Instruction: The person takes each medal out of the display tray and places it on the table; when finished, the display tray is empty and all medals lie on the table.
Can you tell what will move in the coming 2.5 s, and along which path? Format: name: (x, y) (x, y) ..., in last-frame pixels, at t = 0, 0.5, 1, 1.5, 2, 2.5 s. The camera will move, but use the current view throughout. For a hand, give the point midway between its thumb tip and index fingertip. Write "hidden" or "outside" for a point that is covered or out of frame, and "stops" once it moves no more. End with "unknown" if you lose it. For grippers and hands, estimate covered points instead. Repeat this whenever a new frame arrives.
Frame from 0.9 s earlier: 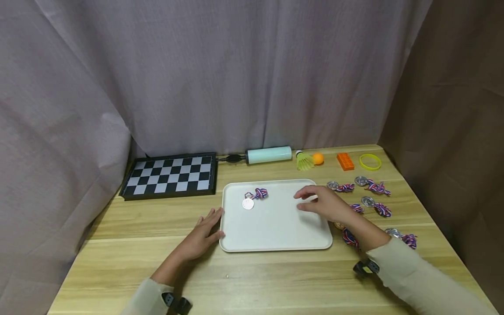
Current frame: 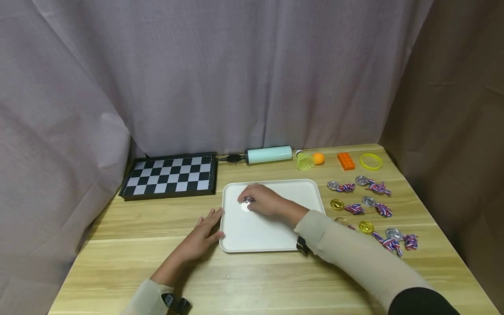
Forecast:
silver medal with striped ribbon: (248, 202) (255, 202) (273, 209) (313, 211) (385, 208) hidden
right hand: (252, 203) (261, 206) (272, 203) (311, 201) (383, 196) unknown

